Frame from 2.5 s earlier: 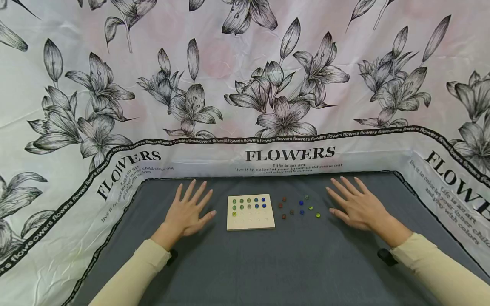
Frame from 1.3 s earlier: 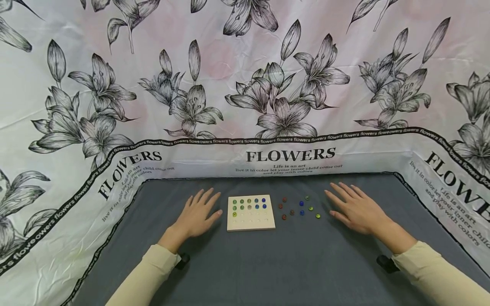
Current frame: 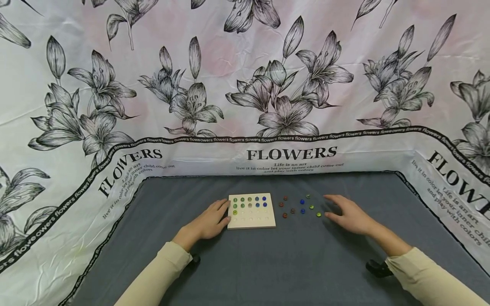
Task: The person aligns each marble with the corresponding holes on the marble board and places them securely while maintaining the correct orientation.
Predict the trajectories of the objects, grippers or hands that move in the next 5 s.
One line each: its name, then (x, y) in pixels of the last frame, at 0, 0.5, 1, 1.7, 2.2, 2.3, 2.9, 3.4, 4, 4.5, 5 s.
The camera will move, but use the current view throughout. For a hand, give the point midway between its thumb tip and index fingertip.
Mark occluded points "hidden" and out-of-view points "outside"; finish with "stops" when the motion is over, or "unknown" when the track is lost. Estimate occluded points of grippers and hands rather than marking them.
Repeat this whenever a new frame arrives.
yellow-green glass marble: (318, 214) (318, 214) (318, 215) (314, 214) (293, 213) (292, 213) (280, 210) (271, 211) (256, 212) (244, 215) (237, 218)
right hand: (326, 203) (324, 209) (321, 214) (315, 214) (295, 212) (293, 212) (281, 210) (272, 210) (258, 213) (246, 215) (240, 217)

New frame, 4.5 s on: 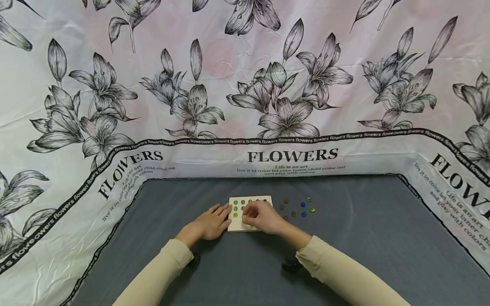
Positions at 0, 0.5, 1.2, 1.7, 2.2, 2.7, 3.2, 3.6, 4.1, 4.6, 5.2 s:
yellow-green glass marble: (244, 218) (238, 221) stops
right hand: (247, 218) (241, 220) (240, 220) (239, 221) (240, 222) (249, 226) (265, 226) (279, 226) (298, 220) (311, 210) (316, 207)

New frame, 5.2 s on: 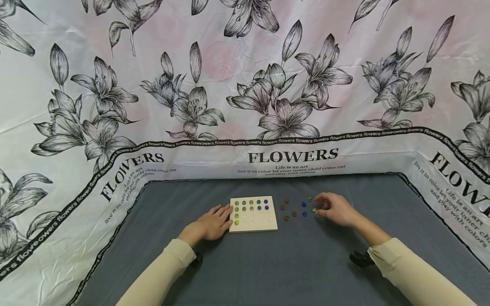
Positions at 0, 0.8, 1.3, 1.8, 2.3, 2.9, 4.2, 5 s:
yellow-green glass marble: (314, 210) (314, 209) (314, 210) (313, 209) (313, 209) (309, 209) (295, 211) (285, 209)
right hand: (317, 206) (315, 207) (315, 209) (314, 209) (314, 209) (311, 208) (297, 210) (285, 210)

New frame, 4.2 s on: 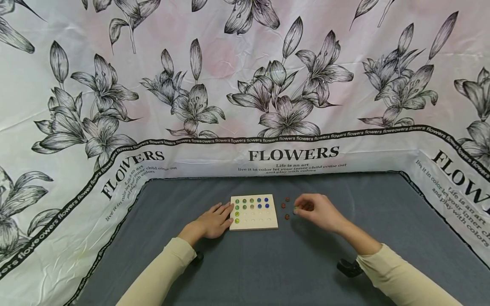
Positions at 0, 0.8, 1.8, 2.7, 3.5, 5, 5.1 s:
yellow-green glass marble: (296, 209) (285, 207) (275, 206) (260, 207) (250, 213) (244, 214) (245, 214)
right hand: (298, 209) (286, 209) (276, 207) (262, 208) (252, 213) (247, 212) (247, 212)

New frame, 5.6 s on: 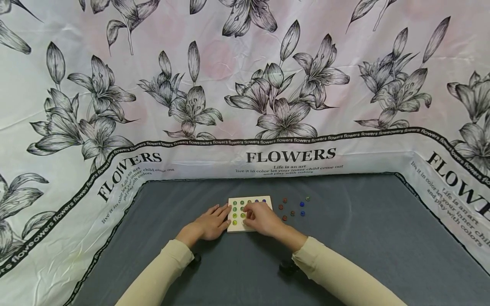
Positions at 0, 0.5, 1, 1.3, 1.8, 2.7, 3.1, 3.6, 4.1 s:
right hand: (247, 215) (252, 221) (262, 226) (271, 228) (289, 226) (308, 206) (310, 199) (310, 194) (311, 195)

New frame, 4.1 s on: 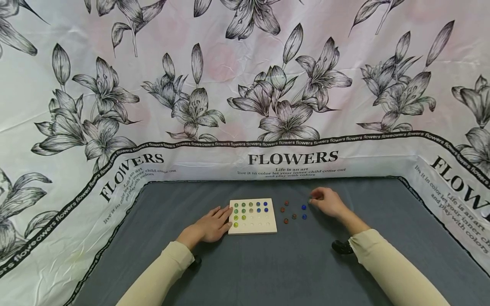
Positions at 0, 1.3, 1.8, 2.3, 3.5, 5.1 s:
clear green glass marble: (309, 201) (309, 201) (309, 202) (308, 204) (296, 206) (275, 210)
right hand: (313, 197) (311, 200) (311, 201) (309, 202) (297, 206) (277, 210)

